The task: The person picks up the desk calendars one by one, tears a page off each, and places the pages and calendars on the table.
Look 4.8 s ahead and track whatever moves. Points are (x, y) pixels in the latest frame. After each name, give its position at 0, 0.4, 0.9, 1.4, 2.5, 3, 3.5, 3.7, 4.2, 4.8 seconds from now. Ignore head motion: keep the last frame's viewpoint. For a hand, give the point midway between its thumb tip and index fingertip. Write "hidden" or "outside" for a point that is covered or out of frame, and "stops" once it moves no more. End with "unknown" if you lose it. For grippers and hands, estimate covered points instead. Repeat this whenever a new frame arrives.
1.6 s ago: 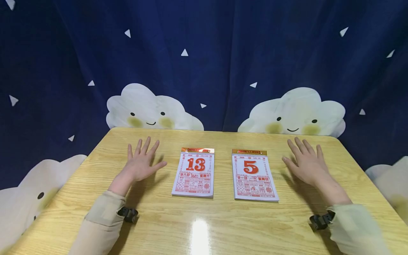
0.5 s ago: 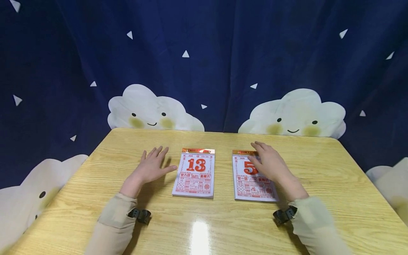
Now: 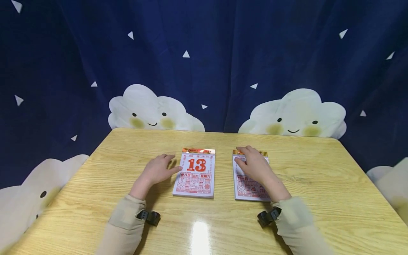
tear-off calendar (pages 13/14): (196, 174) (196, 174) (195, 173) (196, 173) (204, 158) (208, 151) (214, 148) (217, 147) (221, 145) (223, 147)
left hand: (180, 161) (183, 165) (184, 169) (181, 169) (187, 155) (190, 149) (196, 147) (199, 146) (202, 145) (204, 147)
right hand: (237, 153) (225, 159) (216, 171) (214, 172) (222, 157) (229, 151) (235, 149) (238, 146) (222, 168) (222, 177)

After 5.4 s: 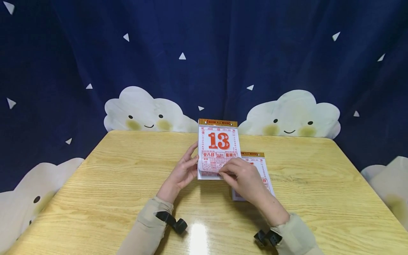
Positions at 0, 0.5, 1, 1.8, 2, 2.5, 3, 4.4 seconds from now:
tear-off calendar (pages 13/14): (219, 149) (218, 149) (216, 153) (219, 159) (217, 162) (217, 161) (214, 158) (195, 153)
calendar page with red 13: (219, 150) (218, 144) (230, 139) (241, 137) (242, 137) (240, 136) (240, 135) (259, 118)
left hand: (201, 148) (200, 149) (198, 150) (201, 154) (200, 155) (200, 155) (197, 154) (177, 153)
right hand: (221, 173) (228, 163) (248, 139) (259, 133) (258, 129) (256, 127) (258, 126) (281, 121)

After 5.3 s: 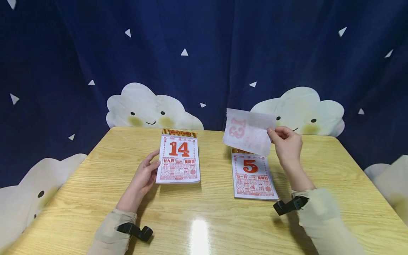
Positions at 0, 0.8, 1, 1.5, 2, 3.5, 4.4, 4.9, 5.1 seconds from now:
tear-off calendar (pages 13/14): (179, 157) (175, 164) (174, 165) (171, 165) (171, 166) (168, 170) stops
calendar page with red 13: (249, 132) (233, 143) (232, 148) (212, 158) (212, 169) (206, 174) (208, 178) stops
left hand: (162, 155) (159, 160) (159, 160) (157, 159) (156, 162) (163, 160) (211, 164) (228, 171) (232, 173)
right hand: (271, 130) (245, 139) (240, 142) (220, 159) (209, 181) (213, 178) (251, 165) (265, 166) (269, 170)

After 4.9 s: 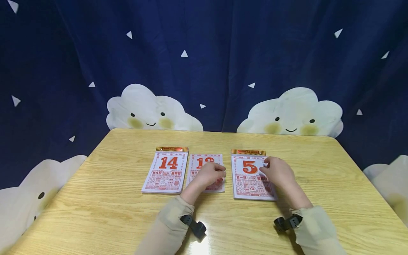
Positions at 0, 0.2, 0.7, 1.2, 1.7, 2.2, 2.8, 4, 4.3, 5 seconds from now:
tear-off calendar (pages 5/6): (252, 174) (252, 174) (253, 174) (251, 174) (252, 165) (242, 160) (225, 152) (222, 150) (221, 149) (222, 153)
left hand: (227, 172) (232, 174) (234, 172) (235, 172) (234, 165) (221, 155) (205, 147) stops
right hand: (265, 167) (268, 170) (269, 171) (269, 169) (270, 158) (263, 153) (247, 145) (224, 177) (224, 178) (238, 147)

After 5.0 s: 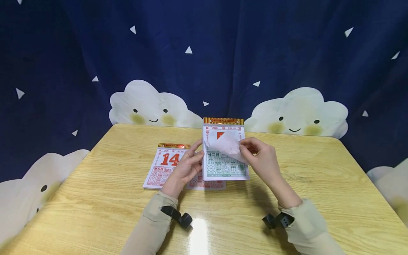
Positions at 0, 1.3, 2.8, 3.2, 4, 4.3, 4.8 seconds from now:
tear-off calendar (pages 5/6): (225, 151) (221, 152) (216, 148) (215, 147) (226, 160) (228, 163) (232, 165)
calendar page with red 5: (225, 142) (243, 136) (262, 128) (278, 125) (289, 135) (293, 136) (275, 153)
left hand: (206, 145) (204, 146) (200, 144) (198, 144) (212, 152) (215, 154) (219, 156)
right hand: (241, 146) (264, 135) (294, 123) (308, 124) (317, 126) (312, 127) (285, 149)

